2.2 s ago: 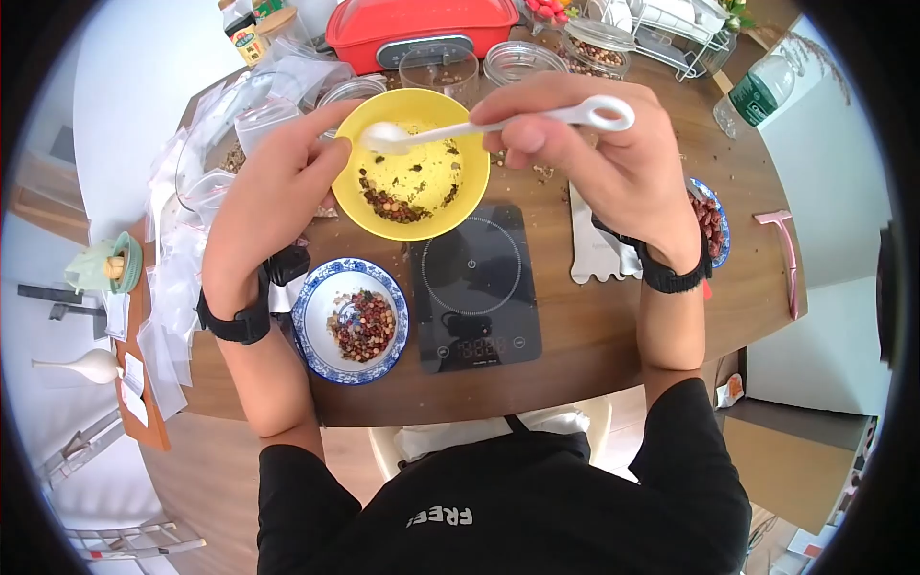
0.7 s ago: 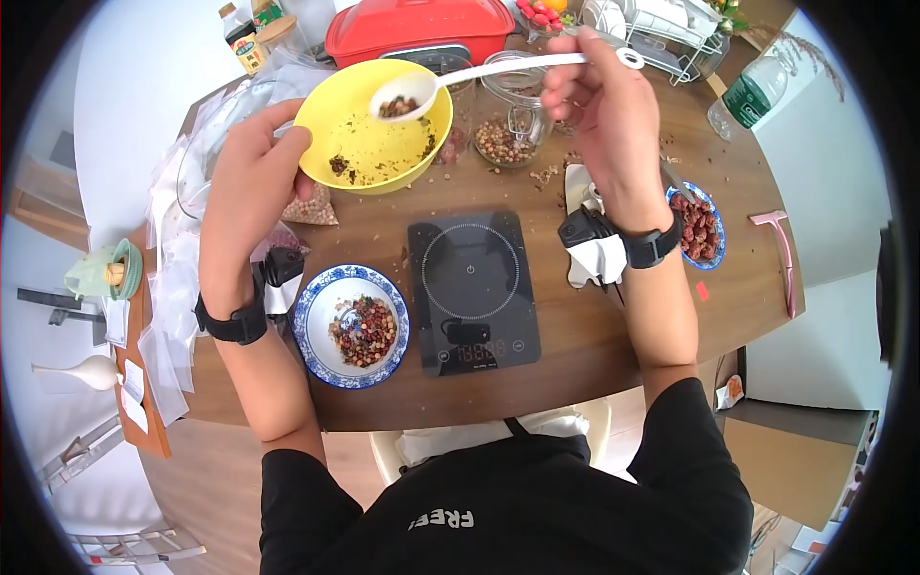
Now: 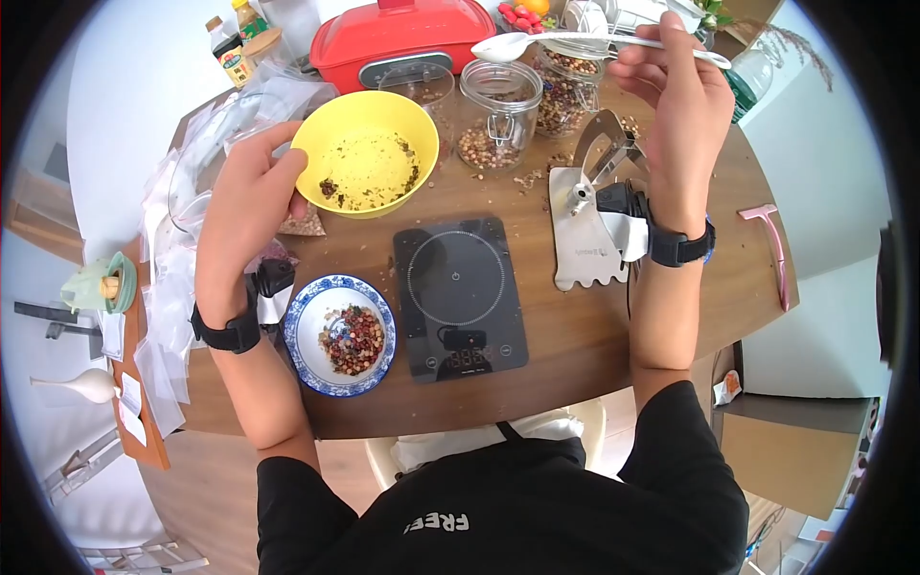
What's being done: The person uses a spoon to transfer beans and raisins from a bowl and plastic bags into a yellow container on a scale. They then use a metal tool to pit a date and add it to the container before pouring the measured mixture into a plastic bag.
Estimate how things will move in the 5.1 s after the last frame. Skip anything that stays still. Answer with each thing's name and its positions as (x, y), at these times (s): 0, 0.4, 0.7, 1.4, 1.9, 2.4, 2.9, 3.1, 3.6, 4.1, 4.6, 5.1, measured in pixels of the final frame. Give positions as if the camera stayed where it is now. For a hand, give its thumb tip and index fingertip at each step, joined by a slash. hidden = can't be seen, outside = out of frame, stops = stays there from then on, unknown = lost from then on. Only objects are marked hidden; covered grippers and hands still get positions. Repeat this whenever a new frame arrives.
yellow plastic bowl: (365, 154) (368, 157) (374, 166) (379, 193) (364, 183) (349, 172) (338, 160) (339, 161) (350, 167) (393, 219) (433, 164) (488, 39)
long white plastic spoon: (589, 37) (548, 68) (566, 48) (475, 162) (434, 166) (404, 118) (508, 32) (580, 14) (540, 85) (493, 213) (588, 109) (637, 44)
left hand: (301, 153)/(321, 136) (302, 156)/(322, 137) (309, 161)/(329, 133) (317, 169)/(339, 131) (308, 166)/(316, 140) (282, 166)/(291, 146) (276, 158)/(285, 139) (280, 159)/(286, 140) (290, 162)/(301, 138) (334, 185)/(351, 155) (362, 148)/(374, 122) (426, 38)/(405, 10)
right hand: (667, 24)/(636, 32) (540, 58)/(550, 66) (579, 41)/(569, 47) (522, 183)/(507, 162) (461, 133)/(440, 147) (471, 79)/(440, 92) (609, 30)/(570, 28) (657, 24)/(629, 20) (546, 64)/(549, 56) (547, 217)/(519, 188) (627, 84)/(590, 88) (657, 49)/(639, 40)

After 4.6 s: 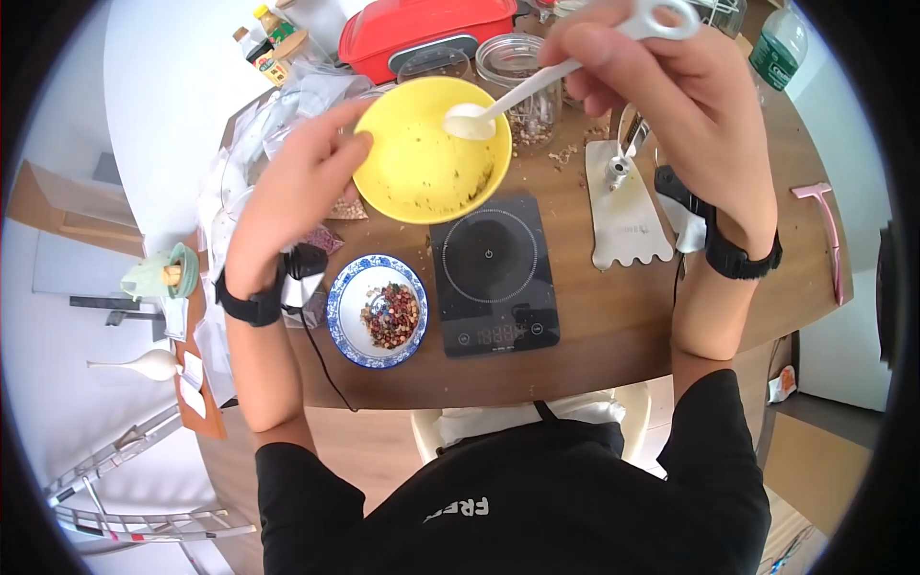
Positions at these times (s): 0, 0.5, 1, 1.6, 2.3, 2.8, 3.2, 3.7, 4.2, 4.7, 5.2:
yellow plastic bowl: (431, 149) (473, 21) (491, 11) (516, 27) (470, 24) (480, 230) (484, 242) stops
long white plastic spoon: (546, 76) outside (584, 16) (608, 21) (627, 12) (605, 136) (540, 172) (526, 236) (529, 215) (517, 222) (517, 222)
left hand: (367, 141)/(382, 115) (422, 28)/(398, 5) (440, 23)/(418, 7) (468, 45)/(446, 35) (422, 35)/(412, 31) (442, 207)/(445, 196) (446, 218)/(445, 208) (373, 209)/(373, 215) (395, 375)/(393, 399) (510, 388)/(497, 403) (559, 439)/(506, 431)
right hand: (577, 41)/(552, 54) outside (606, 12)/(596, 1) (632, 12)/(642, 34) (681, 1)/(665, 12) (642, 82)/(644, 86) (542, 157)/(556, 151) (537, 226)/(549, 222) (555, 186)/(550, 191) (557, 215)/(557, 228) (562, 207)/(586, 235)

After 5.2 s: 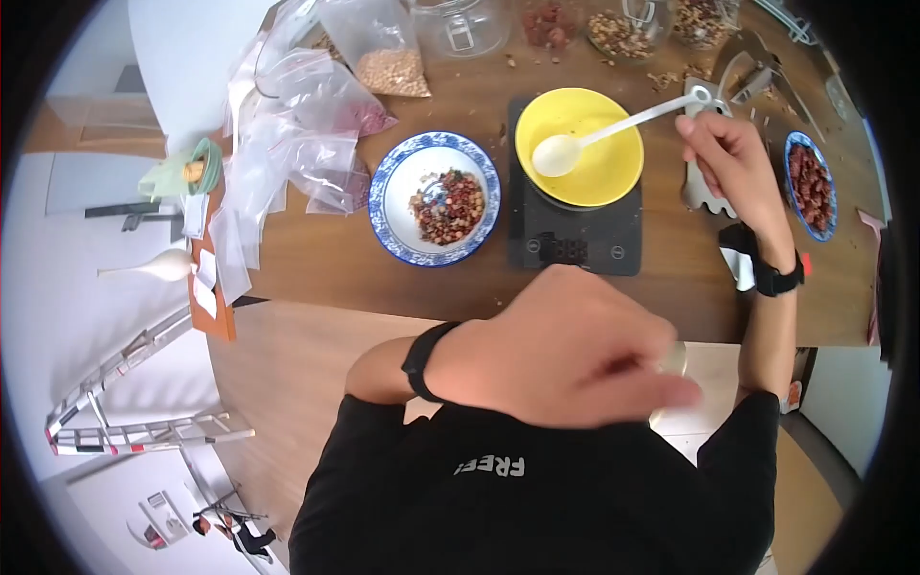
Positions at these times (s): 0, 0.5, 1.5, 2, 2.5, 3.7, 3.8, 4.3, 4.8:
long white plastic spoon: (618, 126) (618, 126) (618, 126) (624, 120) (627, 135) (624, 147) stops
clear plastic bag of soybeans: (377, 50) (377, 50) (377, 50) (377, 50) (377, 50) (379, 45) (388, 46) (398, 58) (412, 72)
left hand: (674, 391)/(605, 369) (723, 414)/(644, 350) (745, 506)/(725, 419) (670, 401)/(607, 377) (345, 235)/(357, 247) (321, 27)/(307, 9) (338, 16)/outside (344, 38)/(347, 44) (317, 47)/(324, 50)
right hand: (680, 122)/(694, 163) (685, 120)/(704, 163) (714, 115)/(726, 147) (711, 100)/(717, 109) (700, 109)/(697, 97) (690, 116)/(697, 104) (700, 114)/(708, 101) outside (345, 44)/(352, 48)

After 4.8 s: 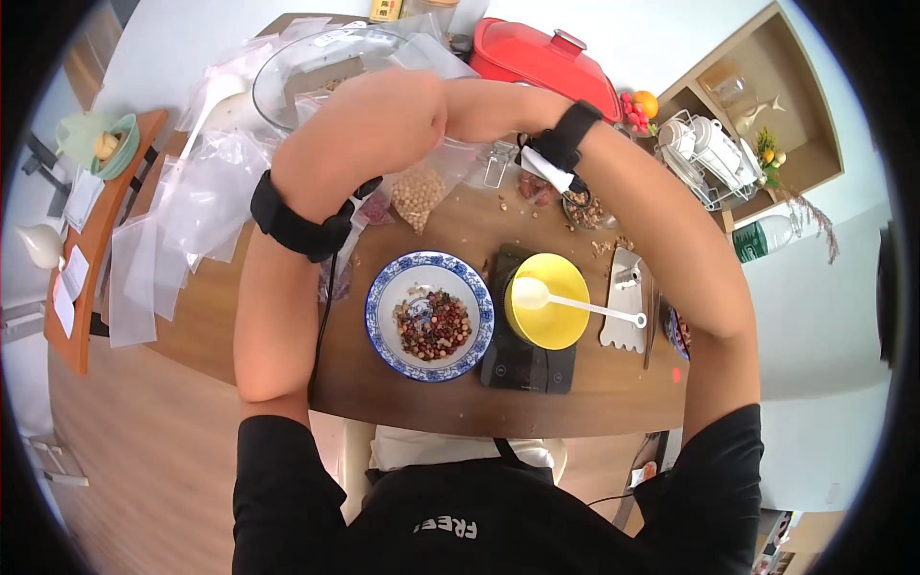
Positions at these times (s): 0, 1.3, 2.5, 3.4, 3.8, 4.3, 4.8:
clear plastic bag of soybeans: (427, 180) (611, 162) (561, 137) (543, 206) (525, 198) (540, 218) (536, 234)
left hand: (422, 126)/(415, 131) (585, 117)/(621, 146) (526, 98)/(558, 113) (516, 163)/(551, 186) (506, 171)/(541, 196) (531, 190)/(561, 215) (542, 202)/(570, 227)
right hand: (417, 130)/(408, 133) (653, 176)/(635, 161) (603, 291)/(598, 279) (585, 279)/(579, 262) (654, 284)/(648, 269) (626, 281)/(624, 269) (592, 255)/(586, 250)

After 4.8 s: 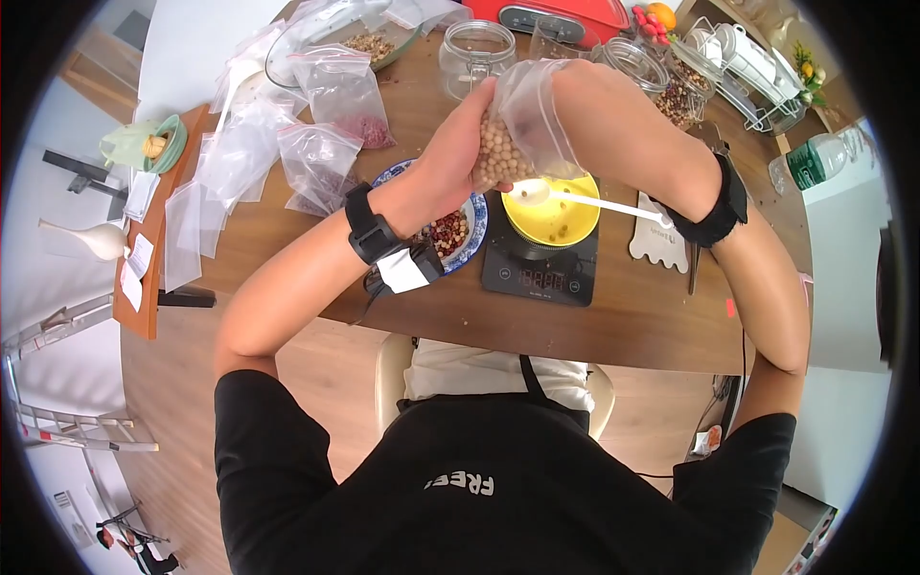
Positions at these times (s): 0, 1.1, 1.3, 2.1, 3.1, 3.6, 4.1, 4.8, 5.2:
clear plastic bag of soybeans: (520, 126) (498, 99) (499, 100) (562, 72) (408, 62) (413, 71) stops
left hand: (493, 82)/(538, 106) (444, 73)/(490, 92) (447, 74)/(492, 89) (463, 145)/(466, 134) (405, 186)/(413, 168) (419, 126)/(423, 88) (423, 67)/(420, 38) (673, 318)/(674, 306) (700, 272)/(696, 255)
right hand: (556, 122)/(551, 119) (586, 151)/(577, 146) (583, 103)/(581, 83) outside (388, 5)/(393, 10) outside (808, 219)/(807, 201) (733, 241)/(735, 232) (742, 245)/(747, 234)

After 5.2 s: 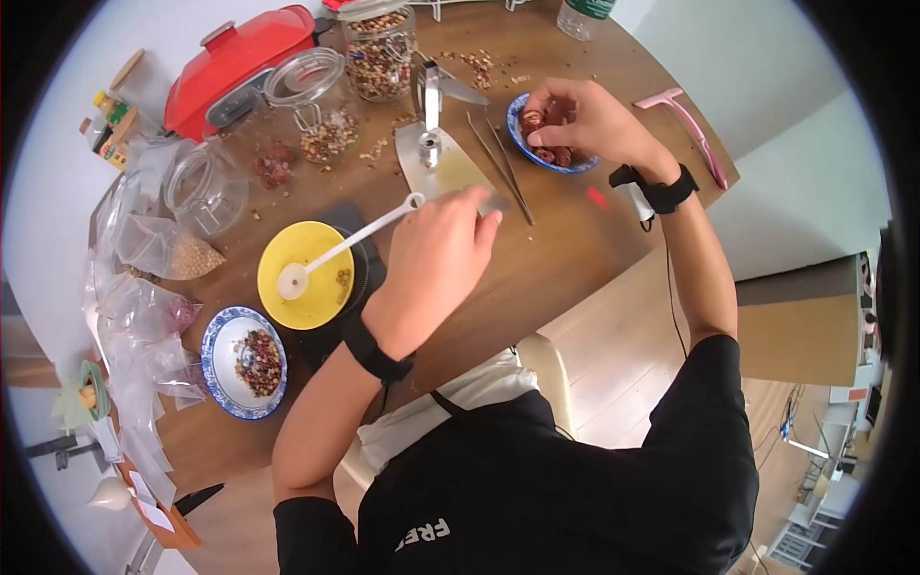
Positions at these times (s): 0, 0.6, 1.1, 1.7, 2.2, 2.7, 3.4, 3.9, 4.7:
dried red date: (533, 122) (506, 174) (459, 159) (427, 137) (431, 138) (429, 135) (433, 142) stops
metal lever date pitter: (433, 141) (433, 141) (433, 141) (433, 141) (434, 120) (436, 125) (439, 133) stops
left hand: (495, 217)/(483, 201) (512, 188)/(499, 166) (479, 167)/(471, 170) (437, 142)/(427, 136) (438, 140)/(433, 136) (437, 141)/(433, 141) (441, 149)/(432, 142) stops
right hand: (536, 139)/(535, 122) (516, 194)/(507, 167) (513, 156)/(501, 135) (494, 100)/(496, 95) (410, 81)/(446, 57) (430, 106)/(457, 111) (442, 124)/(465, 124) (444, 147)/(461, 111) (437, 107)/(482, 95)

